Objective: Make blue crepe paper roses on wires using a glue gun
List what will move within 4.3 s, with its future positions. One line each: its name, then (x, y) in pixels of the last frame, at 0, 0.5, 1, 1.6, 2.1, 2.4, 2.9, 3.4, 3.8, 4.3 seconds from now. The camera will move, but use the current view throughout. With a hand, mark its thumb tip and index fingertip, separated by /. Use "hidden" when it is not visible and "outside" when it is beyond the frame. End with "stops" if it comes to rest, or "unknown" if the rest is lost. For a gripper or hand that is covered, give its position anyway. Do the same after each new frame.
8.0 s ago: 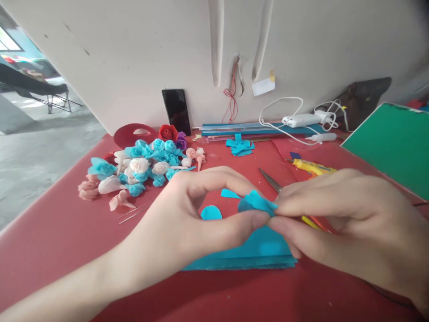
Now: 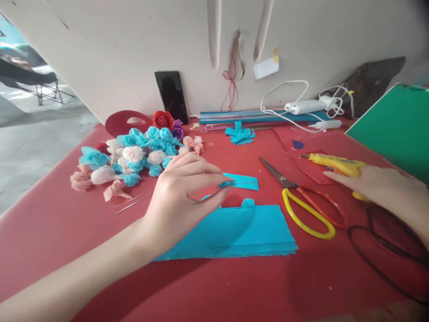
blue crepe paper rose on wire: (226, 184) (239, 202) (241, 208) (239, 205) (239, 204) (241, 206) (247, 210) (247, 212) (244, 204) (245, 209)
left hand: (230, 187)/(232, 187) (241, 206)/(249, 212) (246, 214)/(255, 217) (246, 214)/(251, 216) (247, 211)/(253, 211) (246, 211)/(259, 207) (247, 217)/(258, 217) (246, 220)/(257, 224) (247, 212)/(253, 215) (244, 215)/(257, 220)

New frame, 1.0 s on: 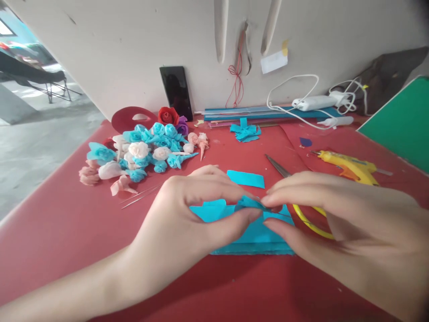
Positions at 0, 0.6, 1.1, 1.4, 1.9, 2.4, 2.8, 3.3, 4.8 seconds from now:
blue crepe paper rose on wire: (249, 204) (247, 201) (247, 200) (249, 202) (256, 207) (256, 208) (252, 200) (253, 206) (255, 186)
left hand: (255, 210)/(265, 214) (254, 210)/(260, 213) (256, 208)/(262, 208) (254, 207)/(269, 203) (255, 214)/(267, 214) (255, 216)/(266, 221) (256, 208)/(262, 211) (252, 211)/(266, 217) (267, 220)/(270, 213)
right hand: (277, 206)/(269, 204) (274, 208)/(263, 203) (280, 217)/(261, 211) (283, 220)/(268, 221) (270, 205)/(286, 198) (264, 210)/(283, 205) (267, 201)/(261, 213) (260, 204)/(261, 224) (260, 197)/(250, 195)

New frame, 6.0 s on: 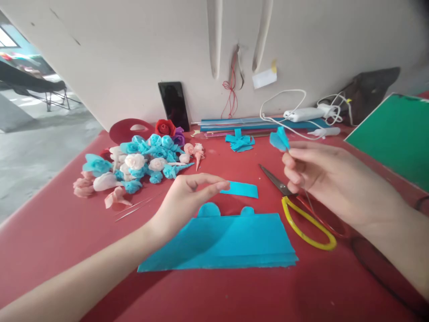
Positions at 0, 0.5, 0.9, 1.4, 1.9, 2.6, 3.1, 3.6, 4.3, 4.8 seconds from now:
blue crepe paper rose on wire: (280, 140) (284, 135) (280, 140) (275, 143) (291, 145) (296, 151) (299, 153) (297, 145) (295, 148) (296, 148)
left hand: (227, 183)/(230, 189) (234, 149)/(231, 143) (229, 159)/(226, 154) (227, 150)/(225, 145) (277, 152)/(287, 140) (292, 157)/(294, 169) (299, 157)/(298, 156) (313, 164)/(299, 145) (307, 170)/(295, 160) (309, 168)/(305, 157)
right hand: (289, 149)/(294, 161) (292, 145)/(298, 153) (288, 149)/(292, 156) (284, 153)/(288, 157) (308, 157)/(309, 157) (302, 165)/(295, 158) (306, 165)/(300, 159) (303, 173)/(308, 158) (314, 172)/(309, 163) (313, 171)/(310, 164)

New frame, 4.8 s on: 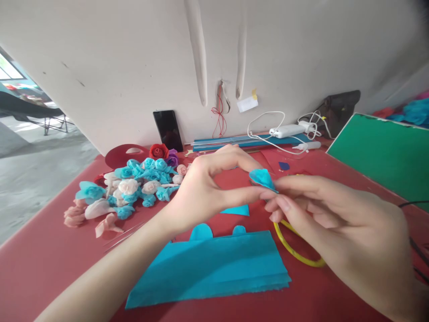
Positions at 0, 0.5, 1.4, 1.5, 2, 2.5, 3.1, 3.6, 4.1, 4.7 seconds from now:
blue crepe paper rose on wire: (263, 179) (260, 194) (254, 208) (254, 210) (256, 203) (258, 196) (261, 193) (263, 195) (262, 199) (261, 200)
left hand: (273, 196)/(268, 187) (273, 207)/(289, 203) (271, 219)/(268, 224) (271, 221)/(266, 224) (276, 215)/(284, 209) (266, 206)/(282, 194) (271, 207)/(290, 192) (277, 208)/(285, 203) (284, 219)/(285, 211) (286, 219)/(284, 211)
right hand: (279, 197)/(272, 193) (285, 208)/(277, 209) (273, 219)/(257, 222) (270, 215)/(257, 213) (276, 216)/(264, 224) (288, 202)/(273, 211) (299, 198)/(280, 207) (287, 196)/(279, 212) (289, 203)/(280, 215) (296, 203)/(285, 224)

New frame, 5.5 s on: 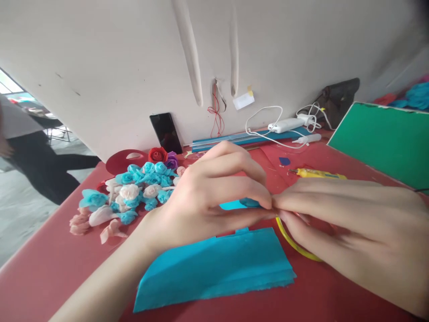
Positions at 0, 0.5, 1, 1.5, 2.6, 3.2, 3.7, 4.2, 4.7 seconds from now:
blue crepe paper rose on wire: (250, 203) (256, 206) (263, 209) (263, 212) (296, 220) (288, 210) (291, 222) (242, 241) (228, 244)
left hand: (277, 212)/(272, 212) (294, 216)/(284, 217) (301, 212)/(311, 193) (291, 218)/(313, 198) (283, 214)/(326, 193) (282, 201)/(325, 203) (282, 204)/(299, 217) (241, 231)/(246, 231) (216, 246)/(220, 250)
right hand: (288, 201)/(285, 227) (300, 203)/(291, 225) (316, 221)/(292, 226) (307, 224)/(281, 228) (303, 205)/(285, 213) (295, 198)/(281, 205) unknown

